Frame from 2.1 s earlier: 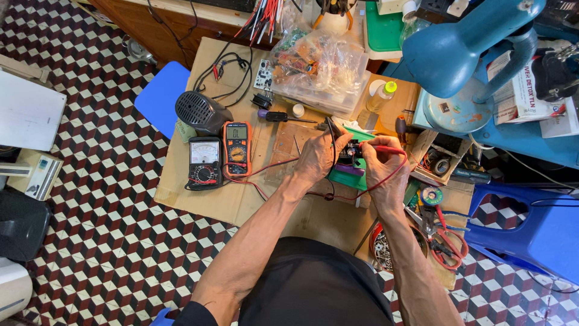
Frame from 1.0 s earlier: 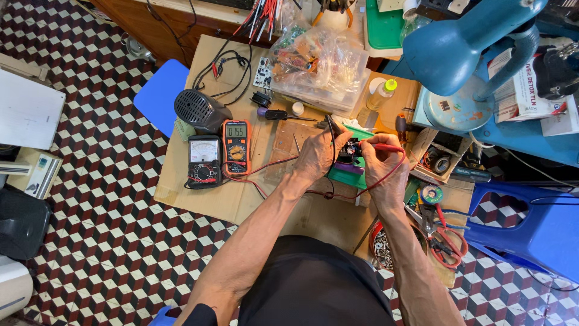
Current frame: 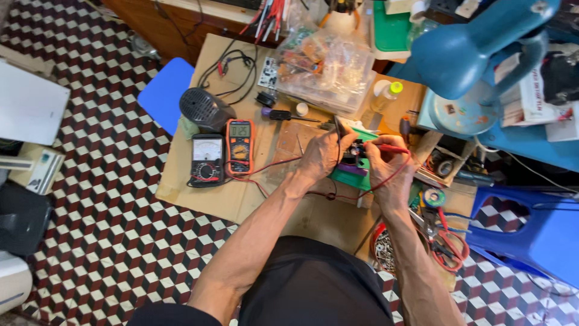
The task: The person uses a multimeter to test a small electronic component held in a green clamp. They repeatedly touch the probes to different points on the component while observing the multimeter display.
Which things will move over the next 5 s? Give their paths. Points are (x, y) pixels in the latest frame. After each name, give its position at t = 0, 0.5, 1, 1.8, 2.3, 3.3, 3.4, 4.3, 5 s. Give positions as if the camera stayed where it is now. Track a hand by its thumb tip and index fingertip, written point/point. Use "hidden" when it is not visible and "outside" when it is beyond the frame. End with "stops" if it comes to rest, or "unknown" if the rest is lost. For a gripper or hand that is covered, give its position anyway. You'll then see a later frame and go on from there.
red multimeter probe: (384, 148) (384, 147) (386, 148) (399, 158) (394, 162) (389, 158) stops
black multimeter probe: (340, 129) (339, 129) (341, 129) (344, 130) (344, 131) (344, 144) stops
right hand: (370, 143)/(376, 142) (369, 143)/(375, 143) (370, 144)/(375, 143) (384, 151)/(390, 150) (378, 155)/(384, 153) (375, 152)/(379, 151) stops

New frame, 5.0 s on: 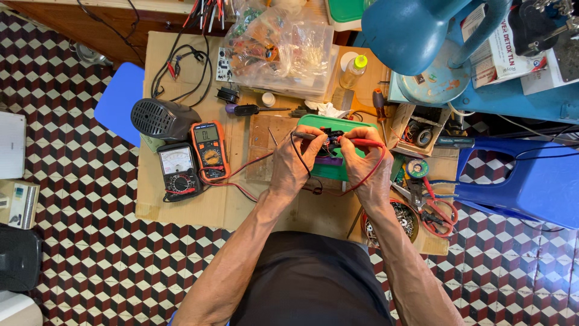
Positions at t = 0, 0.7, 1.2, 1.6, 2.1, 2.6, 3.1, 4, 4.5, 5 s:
black multimeter probe: (307, 136) (307, 135) (308, 135) (308, 136) (307, 135) (306, 135) (307, 135) (313, 136) (305, 133) (288, 132)
left hand: (324, 137)/(319, 135) (324, 135)/(319, 134) (326, 137)/(321, 134) (325, 136)/(320, 133) (325, 136)/(320, 134) (324, 135)/(319, 133) (325, 135)/(320, 133) (326, 137)/(322, 133) (321, 135)/(316, 130) (308, 129)/(300, 128)

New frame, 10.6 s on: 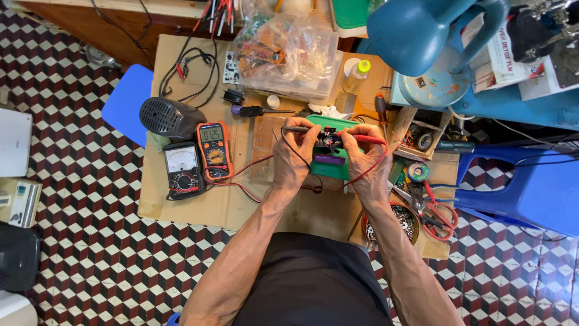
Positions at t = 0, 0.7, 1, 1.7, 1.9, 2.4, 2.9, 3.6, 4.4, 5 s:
red multimeter probe: (362, 138) (360, 140) (362, 142) (357, 148) (360, 147) (359, 149) (359, 149) (360, 149) (355, 141) (355, 141)

